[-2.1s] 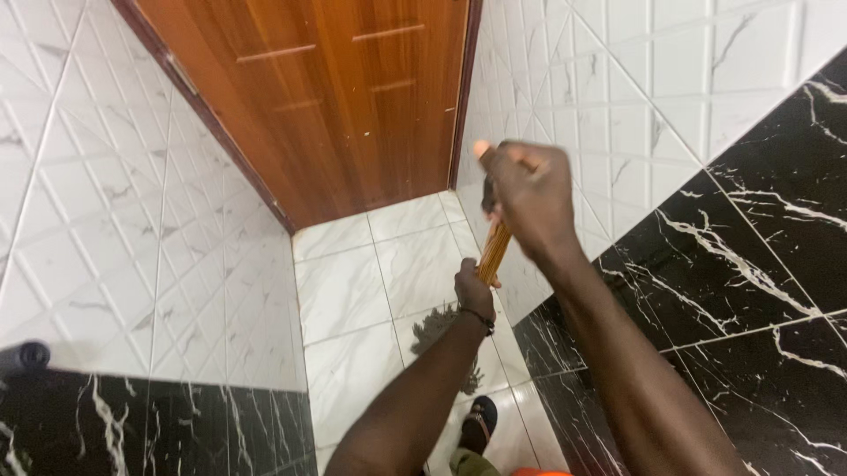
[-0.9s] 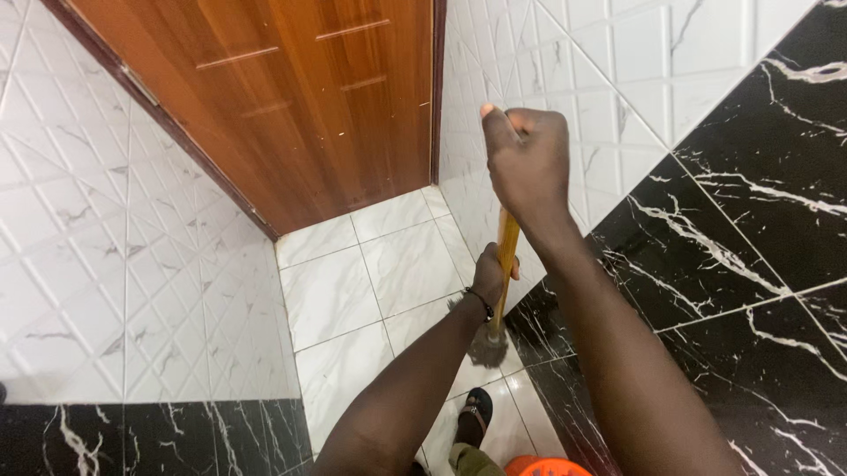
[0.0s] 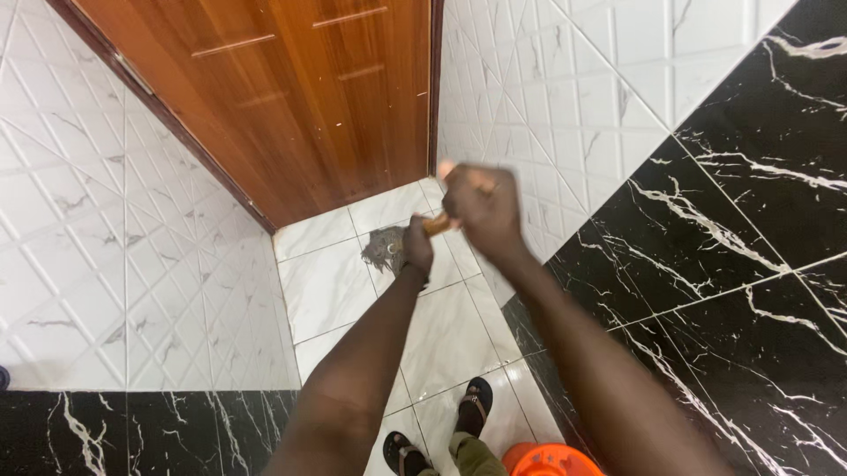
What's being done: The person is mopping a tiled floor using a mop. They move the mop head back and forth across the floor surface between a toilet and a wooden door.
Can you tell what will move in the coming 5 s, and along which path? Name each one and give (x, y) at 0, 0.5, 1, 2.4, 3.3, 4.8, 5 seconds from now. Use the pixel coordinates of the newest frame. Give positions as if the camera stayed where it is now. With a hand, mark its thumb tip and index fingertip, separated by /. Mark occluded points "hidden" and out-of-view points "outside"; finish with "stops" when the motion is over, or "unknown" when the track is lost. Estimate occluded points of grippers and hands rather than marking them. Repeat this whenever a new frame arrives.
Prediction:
string mop with wooden handle: (429, 227) (428, 234) (434, 236) (505, 236) (387, 253) (366, 366) (425, 361)
left hand: (416, 215)/(430, 227) (419, 228)/(435, 245) (417, 219)/(443, 242) (496, 213)/(511, 240) (385, 229)/(405, 252) (370, 316)/(393, 328) (419, 310)/(441, 321)
right hand: (449, 175)/(455, 208) (417, 83)/(440, 133) (411, 102)/(435, 135) (509, 62)/(513, 118) (379, 183)/(395, 224) (321, 348)/(360, 386) (406, 355)/(440, 398)

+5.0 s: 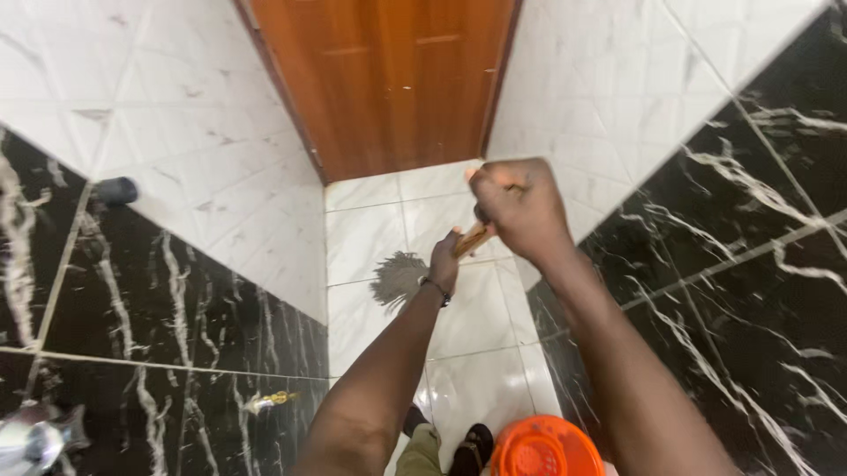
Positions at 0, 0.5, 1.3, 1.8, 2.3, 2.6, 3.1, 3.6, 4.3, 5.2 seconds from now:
string mop with wooden handle: (462, 247) (589, 278) (503, 287) (441, 312) (549, 317) (584, 306) (530, 280) (422, 233) (374, 173) (423, 123)
left hand: (455, 230)/(472, 244) (578, 252)/(589, 273) (496, 265)/(501, 287) (421, 287)/(435, 300) (520, 286)/(535, 297) (576, 288)/(574, 298) (506, 261)/(517, 273) (408, 229)/(422, 244) (375, 185)/(391, 193) (433, 148)/(437, 160)
right hand: (469, 175)/(488, 216) (657, 196)/(650, 244) (618, 190)/(602, 217) (486, 227)/(513, 269) (591, 216)/(627, 269) (619, 243)/(628, 288) (594, 227)/(593, 269) (457, 149)/(468, 185) (343, 107)/(370, 131) outside

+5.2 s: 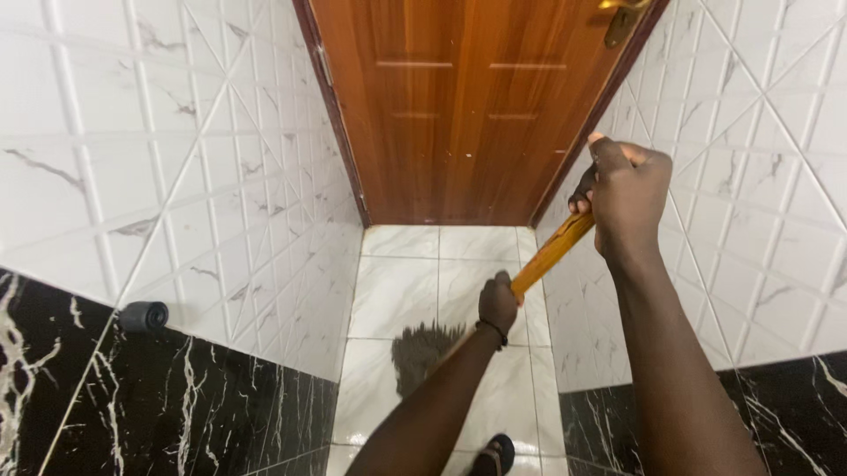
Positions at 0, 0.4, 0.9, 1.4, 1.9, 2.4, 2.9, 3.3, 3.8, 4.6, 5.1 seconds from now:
string mop with wooden handle: (521, 283) (522, 282) (496, 243) (540, 248) (497, 254) (487, 237) (459, 246) (483, 243) (599, 250) (525, 256) (468, 250)
left hand: (512, 279)/(513, 290) (499, 275)/(508, 291) (479, 234)/(488, 250) (533, 258)/(534, 262) (512, 258)/(499, 263) (502, 248)/(491, 246) (472, 250)/(461, 251) (493, 245)/(487, 247) (614, 278)/(595, 264) (536, 268)/(519, 269) (478, 259)/(468, 257)
right hand: (596, 139)/(607, 183) (583, 147)/(594, 185) (542, 193)/(537, 233) (610, 91)/(619, 133) (541, 139)/(547, 169) (517, 166)/(520, 203) (489, 146)/(503, 174) (509, 195)/(523, 237) (682, 162)/(673, 203) (610, 123)/(599, 154) (514, 160)/(522, 200)

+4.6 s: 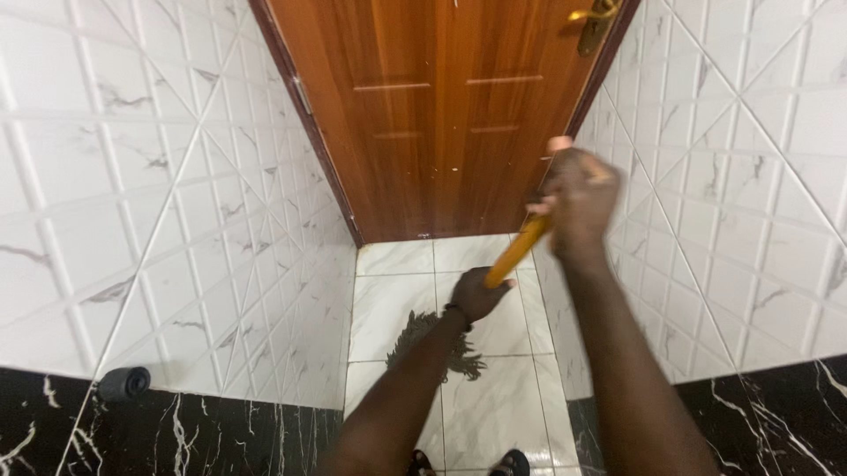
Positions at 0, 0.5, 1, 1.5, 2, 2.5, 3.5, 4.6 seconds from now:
string mop with wooden handle: (496, 275) (437, 272) (459, 287) (529, 280) (542, 274) (484, 297) (464, 308) (425, 294)
left hand: (514, 283)/(499, 285) (455, 277)/(446, 275) (479, 300)/(462, 298) (537, 287)/(529, 288) (562, 281)/(540, 289) (498, 293)/(487, 304) (488, 302)/(470, 314) (449, 289)/(435, 294)
right hand: (559, 143)/(552, 174) (463, 186)/(475, 226) (517, 217)/(530, 261) (582, 224)/(579, 268) (656, 136)/(647, 184) (503, 176)/(519, 215) (516, 158)/(527, 203) (464, 197)/(476, 233)

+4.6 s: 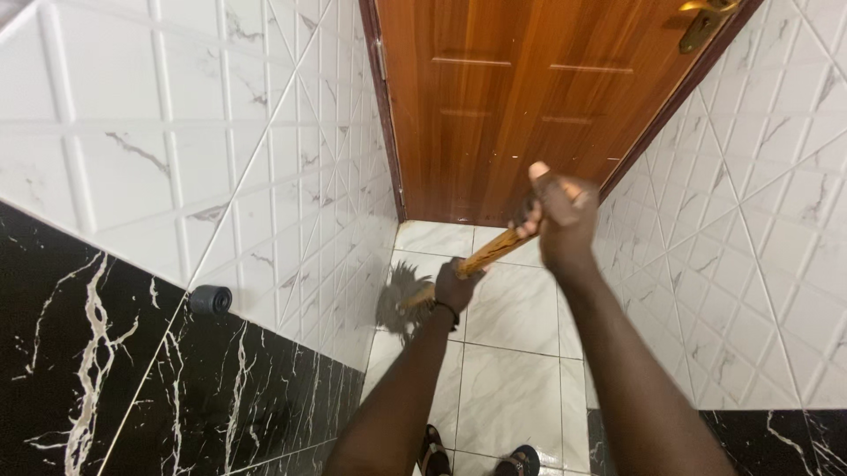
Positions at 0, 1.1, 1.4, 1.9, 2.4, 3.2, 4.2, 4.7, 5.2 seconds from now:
string mop with wooden handle: (467, 267) (568, 252) (615, 262) (606, 296) (587, 288) (671, 267) (535, 281) (505, 256) (524, 241)
left hand: (486, 268)/(470, 271) (582, 269)/(563, 260) (618, 285)/(601, 270) (615, 318)/(590, 308) (582, 297)/(569, 296) (667, 296)/(649, 278) (532, 292)/(516, 295) (499, 259)/(493, 257) (528, 253)/(515, 249)
right hand: (539, 170)/(544, 210) (657, 187)/(659, 243) (752, 212)/(728, 250) (831, 183)/(834, 226) (752, 168)/(767, 227) (811, 209)/(784, 243) (664, 156)/(663, 191) (564, 187)/(572, 230) (577, 163)/(576, 209)

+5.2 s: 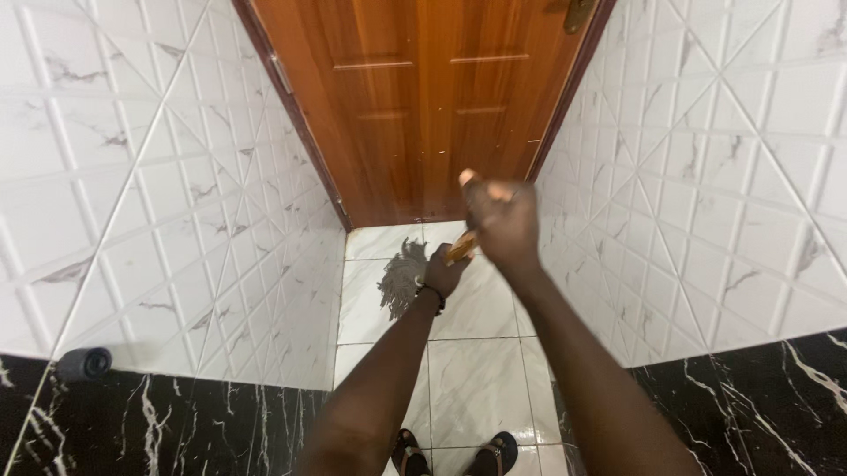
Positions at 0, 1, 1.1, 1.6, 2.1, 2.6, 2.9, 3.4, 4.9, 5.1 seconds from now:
string mop with wooden handle: (455, 253) (478, 259) (472, 259) (495, 257) (545, 295) (479, 262) (449, 250) (423, 260) (513, 260) (531, 258)
left hand: (471, 259)/(460, 256) (494, 266)/(485, 266) (488, 264)/(480, 265) (510, 267)/(495, 260) (562, 306)/(541, 309) (495, 271)/(481, 266) (461, 258)/(447, 252) (439, 263)/(423, 261) (514, 245)/(520, 252) (560, 276)/(554, 268)
right hand: (466, 177)/(476, 222) (501, 156)/(512, 200) (478, 190)/(496, 232) (513, 161)/(528, 209) (610, 122)/(625, 172) (493, 220)/(501, 246) (478, 209)/(492, 243) (447, 169)/(466, 203) (515, 262)/(536, 297) (552, 258)/(569, 299)

